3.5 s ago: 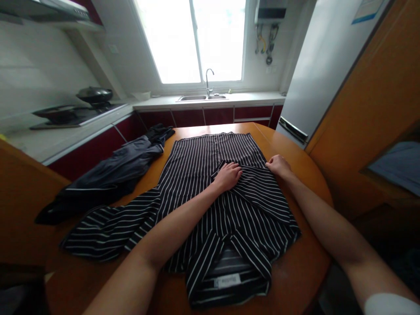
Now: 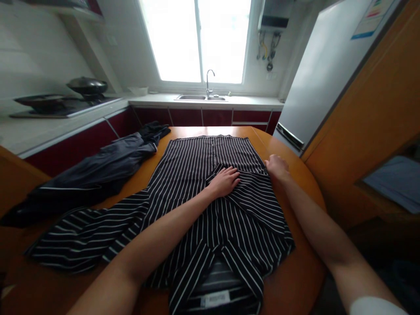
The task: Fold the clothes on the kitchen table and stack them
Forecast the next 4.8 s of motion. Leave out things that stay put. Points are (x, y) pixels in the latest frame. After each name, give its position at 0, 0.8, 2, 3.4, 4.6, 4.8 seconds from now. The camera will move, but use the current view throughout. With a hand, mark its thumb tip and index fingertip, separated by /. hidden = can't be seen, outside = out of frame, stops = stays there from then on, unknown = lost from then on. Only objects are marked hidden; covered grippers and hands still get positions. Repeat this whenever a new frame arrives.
left hand: (240, 180)/(241, 174) (239, 180)/(241, 174) (239, 180)/(241, 174) (247, 196)/(254, 186) (248, 194)/(252, 183) (247, 193)/(252, 182)

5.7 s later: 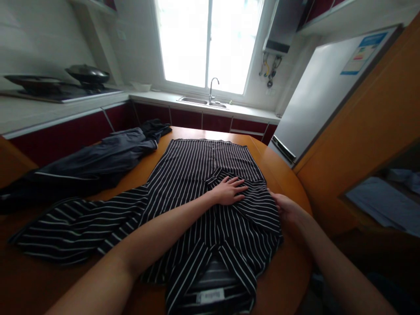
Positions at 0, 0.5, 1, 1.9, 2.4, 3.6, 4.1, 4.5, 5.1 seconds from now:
black shirt with white stripes: (208, 205) (208, 205) (209, 204) (207, 205) (207, 203) (212, 208) (213, 209) (213, 214) (208, 207)
right hand: (263, 189)/(271, 201) (265, 193)/(270, 203) (269, 201)/(277, 214) (256, 197)/(256, 186) (274, 186)/(274, 182) (273, 187)/(270, 186) (272, 185)/(268, 185) (220, 172)/(210, 179) (205, 192)/(203, 195)

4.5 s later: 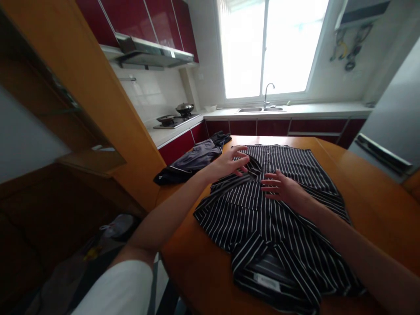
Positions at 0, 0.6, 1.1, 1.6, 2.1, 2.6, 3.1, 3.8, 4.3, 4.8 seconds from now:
left hand: (248, 158)/(248, 149) (221, 178)/(219, 181) (221, 180)/(219, 182) (221, 175)/(221, 179) (218, 179)/(220, 180) (219, 178)/(220, 179) (221, 175)/(222, 176) (223, 179)/(218, 184) stops
right hand: (275, 171)/(265, 177) (260, 189)/(258, 191) (272, 184)/(271, 181) (277, 175)/(273, 173) (216, 231)/(215, 227) (216, 249)/(216, 250) (237, 201)/(235, 204) (266, 184)/(271, 182) (274, 184)/(273, 181) (278, 178)/(276, 178)

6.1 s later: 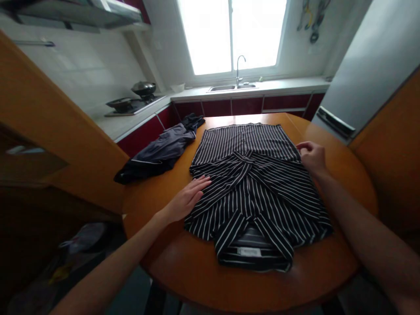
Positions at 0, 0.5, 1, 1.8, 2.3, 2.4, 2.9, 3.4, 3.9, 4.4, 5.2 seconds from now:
left hand: (204, 194)/(213, 184) (209, 199)/(218, 183) (225, 179)/(229, 168) (215, 167)/(220, 163) (195, 166)/(193, 165) (193, 164)/(193, 164) (187, 157)/(194, 156) (214, 175)/(217, 165) (222, 181)/(226, 170) (224, 183)/(230, 174) (203, 143)/(201, 142)
right hand: (301, 150)/(295, 148) (314, 152)/(308, 149) (303, 158)/(297, 155) (245, 160)/(248, 157) (247, 159)/(246, 156) (248, 159)/(246, 155) (248, 161)/(244, 162) (256, 153)/(251, 153) (316, 125)/(315, 123) (307, 149)/(300, 148) (301, 148)/(296, 149)

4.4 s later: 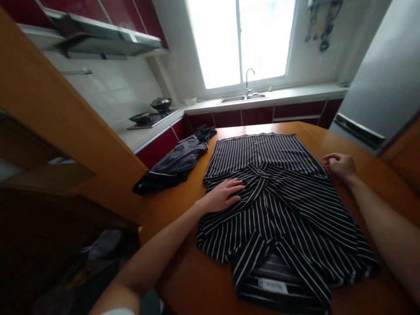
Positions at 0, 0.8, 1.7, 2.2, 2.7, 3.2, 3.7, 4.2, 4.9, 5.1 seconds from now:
black shirt with white stripes: (264, 196) (264, 195) (262, 199) (262, 190) (260, 192) (259, 194) (258, 193) (258, 193) (257, 192) (255, 192)
left hand: (240, 198)/(246, 188) (216, 154)/(214, 153) (225, 139)/(222, 135) (216, 190)/(218, 178) (216, 188)/(216, 176) (221, 205)/(230, 195) (229, 190)/(233, 180) (230, 192)/(235, 180) (231, 192)/(229, 178) (230, 192)/(229, 178)
right hand: (330, 160)/(323, 160) (322, 159)/(317, 160) (300, 149)/(297, 147) (316, 148)/(314, 145) (326, 160)/(320, 158) (325, 160)/(320, 159) (257, 160)/(256, 162) (248, 166)/(249, 162) (249, 161)/(246, 159) (235, 175)/(233, 168)

